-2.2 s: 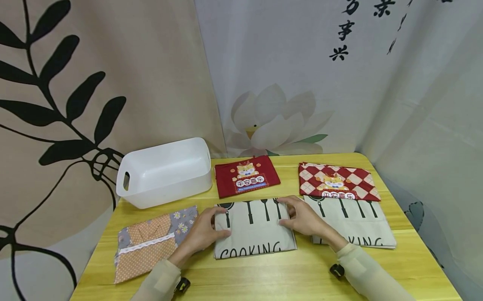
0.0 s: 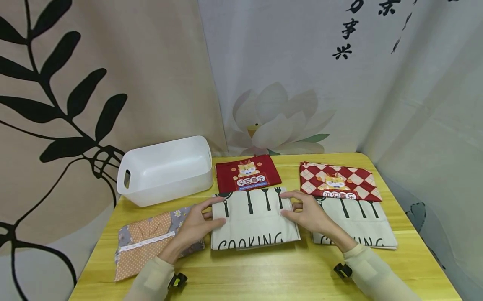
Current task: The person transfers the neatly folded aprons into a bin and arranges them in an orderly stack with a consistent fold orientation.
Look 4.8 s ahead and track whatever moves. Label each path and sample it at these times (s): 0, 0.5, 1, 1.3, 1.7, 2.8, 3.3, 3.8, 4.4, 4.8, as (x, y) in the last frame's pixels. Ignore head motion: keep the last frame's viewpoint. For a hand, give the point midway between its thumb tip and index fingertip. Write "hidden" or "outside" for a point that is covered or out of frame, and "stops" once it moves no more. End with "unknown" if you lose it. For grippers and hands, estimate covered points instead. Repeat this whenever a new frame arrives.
folded white COOKING apron: (254, 218) (253, 213) (249, 209) (246, 206) (243, 203) (232, 196) (224, 192) (217, 188) (208, 185) (203, 182)
left hand: (221, 209) (220, 205) (216, 200) (213, 199) (209, 196) (197, 190) (189, 187) (181, 184) (171, 181) (166, 178)
right hand: (276, 205) (275, 200) (271, 195) (269, 192) (266, 189) (255, 180) (248, 176) (242, 173) (233, 169) (229, 165)

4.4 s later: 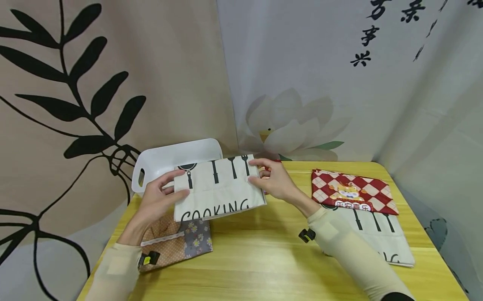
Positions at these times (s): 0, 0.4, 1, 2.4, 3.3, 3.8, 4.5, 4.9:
folded white COOKING apron: (219, 187) (214, 184) (205, 179) (188, 171) (182, 167) (180, 165) stops
left hand: (183, 182) (179, 178) (170, 175) (153, 168) (146, 164) (143, 164) stops
right hand: (244, 172) (240, 168) (231, 162) (213, 153) (208, 148) (205, 146) stops

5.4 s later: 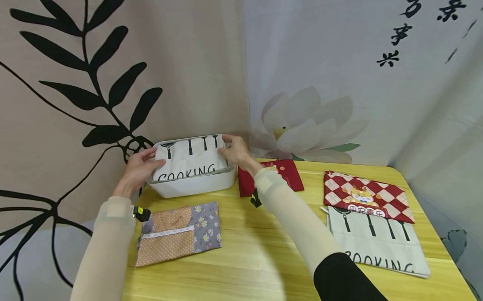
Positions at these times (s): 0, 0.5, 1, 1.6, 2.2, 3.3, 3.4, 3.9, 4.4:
folded white COOKING apron: (191, 160) (190, 161) (190, 162) (201, 169) stops
left hand: (157, 154) (157, 155) (156, 157) (155, 154) (159, 155) (183, 157) (185, 158) (194, 162) (202, 170)
right hand: (216, 143) (215, 144) (215, 146) (216, 147) (217, 147) (225, 157) (225, 158) (230, 166) (234, 173)

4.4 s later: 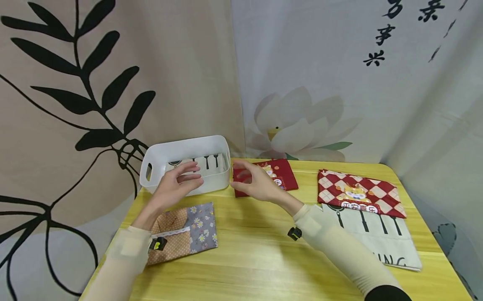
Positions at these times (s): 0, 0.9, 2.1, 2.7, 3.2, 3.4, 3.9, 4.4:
left hand: (196, 171) (220, 182) (244, 192) (253, 196) (265, 201) (269, 203) (280, 205) (288, 209)
right hand: (227, 173) (246, 183) (269, 192) (281, 197) (294, 200) (301, 202) (314, 204) (320, 208)

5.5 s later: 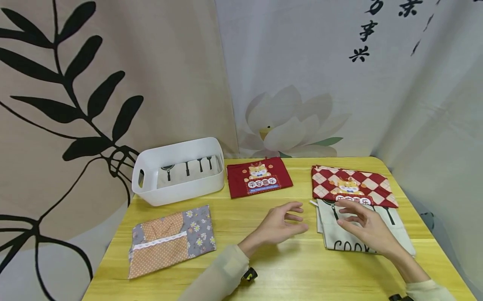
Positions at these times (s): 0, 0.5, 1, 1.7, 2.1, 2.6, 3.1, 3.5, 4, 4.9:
left hand: (301, 215) (310, 221) (313, 225) (316, 226) (316, 224) (317, 224) (319, 225) (321, 226) (321, 226) (325, 226)
right hand: (332, 210) (338, 212) (343, 213) (358, 216) (366, 217) (378, 219) (387, 219) (394, 221) (395, 223) (391, 225)

